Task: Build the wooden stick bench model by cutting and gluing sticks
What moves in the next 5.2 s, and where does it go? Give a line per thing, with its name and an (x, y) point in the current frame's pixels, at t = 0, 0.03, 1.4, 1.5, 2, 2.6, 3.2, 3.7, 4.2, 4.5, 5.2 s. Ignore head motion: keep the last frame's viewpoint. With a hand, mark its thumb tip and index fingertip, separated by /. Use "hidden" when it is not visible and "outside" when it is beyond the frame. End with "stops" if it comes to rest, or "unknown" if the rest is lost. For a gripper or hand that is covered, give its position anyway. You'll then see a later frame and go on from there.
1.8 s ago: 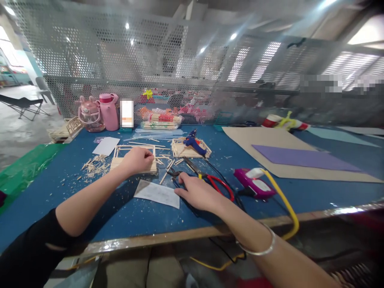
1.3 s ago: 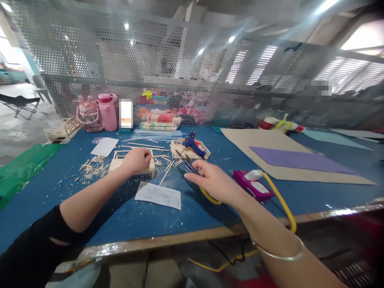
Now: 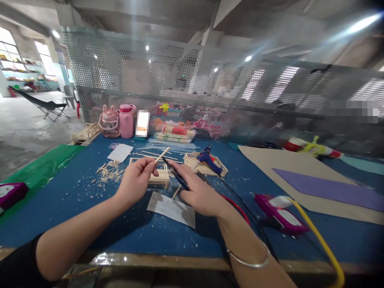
blue-handled cutting pliers: (176, 174) (175, 175) (166, 172) (167, 171) (178, 173) (194, 192) (199, 209) stops
thin wooden stick: (161, 156) (161, 156) (161, 161) (163, 160) (162, 167) (156, 173) (166, 168) (166, 172) (166, 174) (161, 198) (165, 191)
left hand: (155, 162)/(156, 171) (155, 162)/(157, 172) (158, 166)/(160, 160) (159, 168)/(159, 159) (157, 167)/(158, 176) (154, 174)/(162, 169) (160, 170)/(166, 162) (155, 174)/(161, 168) (155, 175)/(160, 169) (152, 194)/(155, 197) (156, 195)/(157, 198)
right hand: (184, 189)/(169, 160) (183, 191)/(166, 162) (172, 183)/(168, 157) (173, 185)/(167, 158) (182, 192)/(164, 170) (193, 198)/(197, 192) (170, 174)/(163, 173) (173, 171)/(167, 172) (173, 176)/(176, 183) (186, 170)/(194, 179) (167, 206)/(165, 199)

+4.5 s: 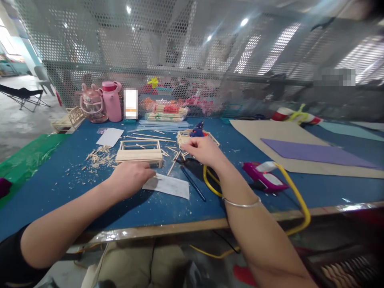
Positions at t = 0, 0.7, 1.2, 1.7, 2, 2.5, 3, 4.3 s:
thin wooden stick: (156, 177) (159, 170) (184, 146) (166, 160) (162, 163) (164, 159) (151, 159) (149, 138)
left hand: (146, 174)/(151, 177) (150, 174)/(152, 177) (155, 177)/(153, 178) (150, 180)/(150, 185) (150, 181)/(150, 185) (149, 181)/(151, 183) (140, 152)/(139, 137) (130, 130)/(134, 131)
right hand: (179, 147)/(188, 155) (162, 183)/(160, 177) (166, 167)/(168, 167) (160, 180)/(161, 182) (161, 180)/(160, 183) (159, 179)/(159, 181) (165, 171)/(163, 174) (165, 143)/(162, 144)

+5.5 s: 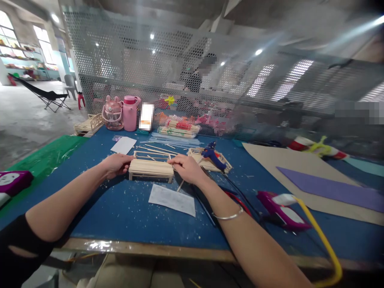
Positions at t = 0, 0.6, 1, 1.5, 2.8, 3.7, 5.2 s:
wooden stick bench model: (151, 167) (153, 167) (156, 169) (157, 171) stops
left hand: (139, 157)/(135, 163) (139, 159)/(136, 162) (140, 161)/(138, 164) (142, 163)/(136, 166) (138, 163)/(136, 170) (167, 191)/(169, 170) (166, 190)/(168, 170)
right hand: (175, 163)/(166, 164) (175, 168)/(178, 165) (178, 166)/(175, 169) (179, 174)/(177, 170) (175, 171)/(175, 169) (184, 177)/(177, 169) (209, 152)/(213, 157)

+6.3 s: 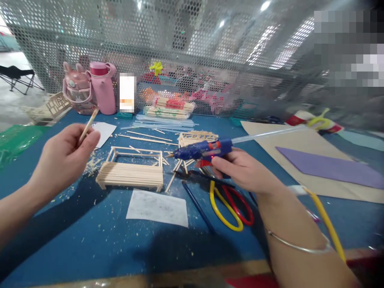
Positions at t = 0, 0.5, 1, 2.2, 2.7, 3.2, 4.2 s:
thin wooden stick: (88, 127) (100, 166) (97, 161) (98, 161) (100, 162) (100, 162) (99, 167)
wooden stick bench model: (131, 170) (133, 170) (134, 167) (141, 169) (141, 170) (142, 171) (134, 170)
blue hot glue gun: (203, 150) (195, 156) (197, 156) (188, 150) (144, 145) (174, 140) (199, 135)
left hand: (103, 136)/(103, 141) (110, 171)/(117, 176) (110, 170)/(117, 171) (110, 171)/(114, 174) (110, 174)/(112, 177) (110, 174)/(112, 178) (111, 177)/(98, 191)
right hand: (207, 157)/(213, 173) (199, 161)/(202, 173) (202, 163)/(210, 175) (193, 161)/(194, 177) (147, 155)/(152, 168) unknown

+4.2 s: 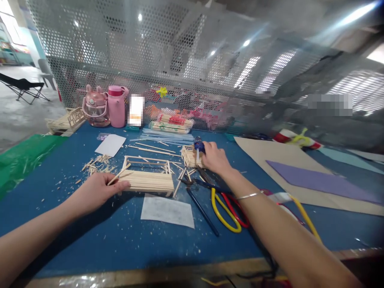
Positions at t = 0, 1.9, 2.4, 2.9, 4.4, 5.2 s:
thin wooden stick: (119, 174) (146, 167) hidden hidden hidden hidden
right hand: (204, 153)/(202, 144) (170, 165)/(167, 166) (172, 169)/(167, 169) (165, 181)/(172, 183) (164, 180)/(168, 181) (161, 184)/(166, 186)

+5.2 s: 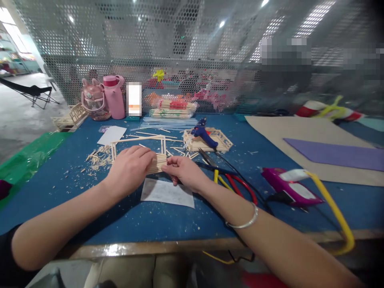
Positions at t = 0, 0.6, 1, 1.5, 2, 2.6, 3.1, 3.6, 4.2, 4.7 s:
left hand: (149, 160)/(153, 157) (157, 155)/(151, 164) (148, 151)/(154, 144) (151, 156)/(152, 163) (155, 163)/(154, 148) (108, 139)/(105, 145) (111, 144)/(106, 153) (115, 149)/(111, 154) (119, 156)/(118, 161) (118, 153)/(119, 161)

